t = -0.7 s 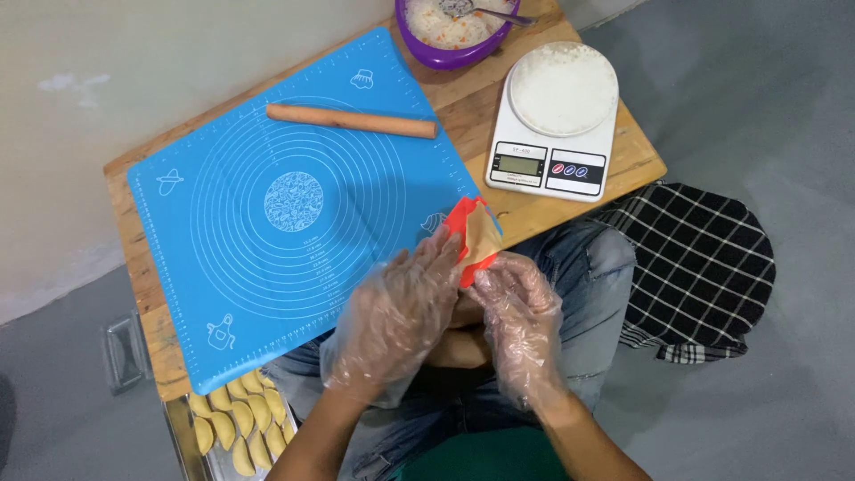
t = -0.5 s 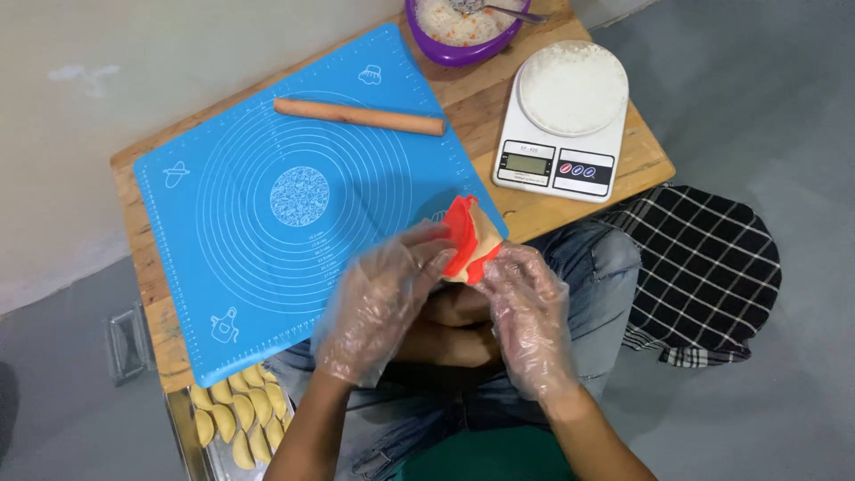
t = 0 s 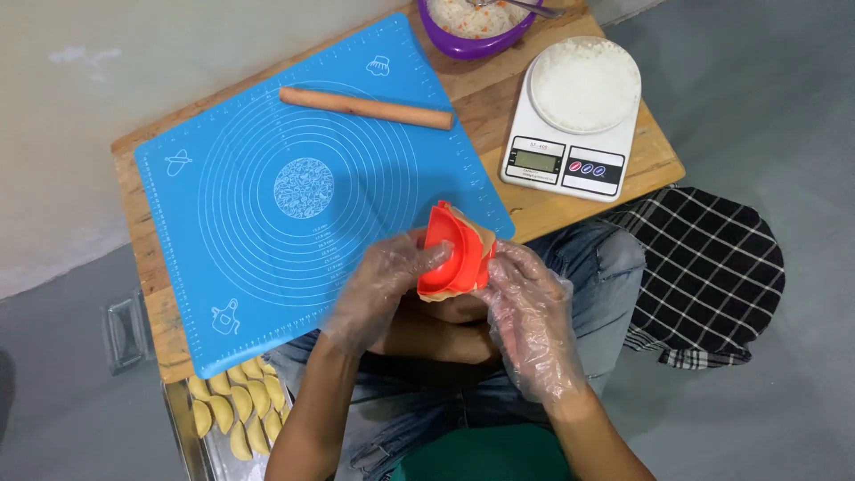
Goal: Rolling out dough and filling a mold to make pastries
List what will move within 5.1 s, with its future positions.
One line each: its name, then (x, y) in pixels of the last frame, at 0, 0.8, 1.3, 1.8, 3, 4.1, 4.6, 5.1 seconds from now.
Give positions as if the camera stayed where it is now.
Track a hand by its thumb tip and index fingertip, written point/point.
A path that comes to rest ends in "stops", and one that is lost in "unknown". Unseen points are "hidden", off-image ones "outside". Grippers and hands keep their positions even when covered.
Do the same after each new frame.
red plastic pastry mold: (454, 254) (441, 282) (455, 293) (482, 254) (440, 268) (424, 285) (405, 285) (386, 289)
pale pastry dough wrapper: (476, 249) (472, 281) (476, 313) (483, 296) (445, 279) (424, 284) (402, 284) (393, 293)
left hand: (464, 245)/(460, 227) (453, 292)/(453, 253) (442, 305)/(450, 262) (461, 307)/(467, 290) (436, 301)/(418, 276) (403, 267)/(398, 259) (361, 260)/(382, 271) (320, 272)/(372, 262)
right hand: (493, 263)/(494, 243) (469, 316)/(480, 263) (491, 307)/(486, 272) (493, 266)/(500, 252) (452, 286)/(436, 244) (425, 315)/(419, 265) (396, 313)/(403, 272) (397, 319)/(399, 269)

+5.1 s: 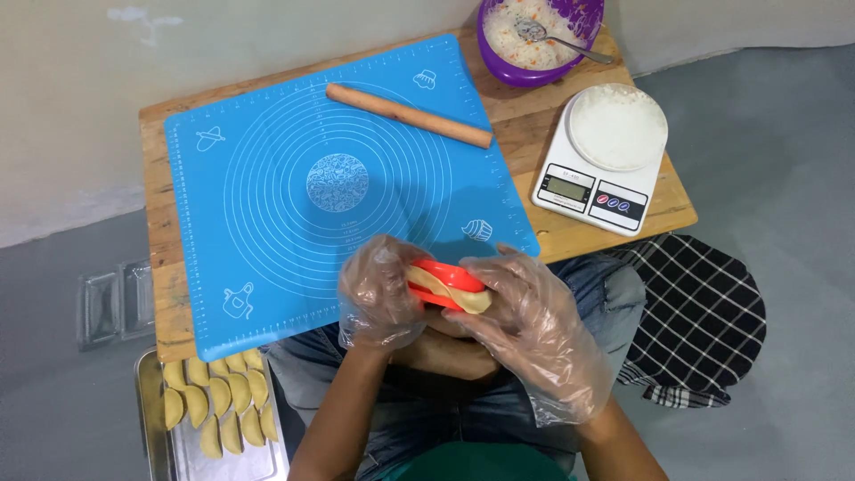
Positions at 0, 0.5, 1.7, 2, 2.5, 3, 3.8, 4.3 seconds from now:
red plastic pastry mold: (444, 285) (434, 285) (457, 288) (454, 294) (437, 283) (442, 288) (467, 284) (458, 288)
pale pastry dough wrapper: (450, 290) (436, 285) (467, 297) (463, 304) (441, 286) (446, 290) (483, 274) (481, 291)
left hand: (389, 259)/(423, 259) (372, 247)/(412, 254) (418, 260)/(438, 243) (422, 265)/(440, 245) (378, 256)/(415, 254) (409, 252)/(426, 256) (467, 299)/(464, 256) (451, 302)/(462, 266)
right hand: (449, 316)/(464, 266) (476, 311)/(467, 297) (457, 311)/(468, 273) (458, 316)/(465, 277) (447, 315)/(463, 270) (456, 314)/(468, 272) (475, 317)/(489, 248) (489, 289)/(490, 280)

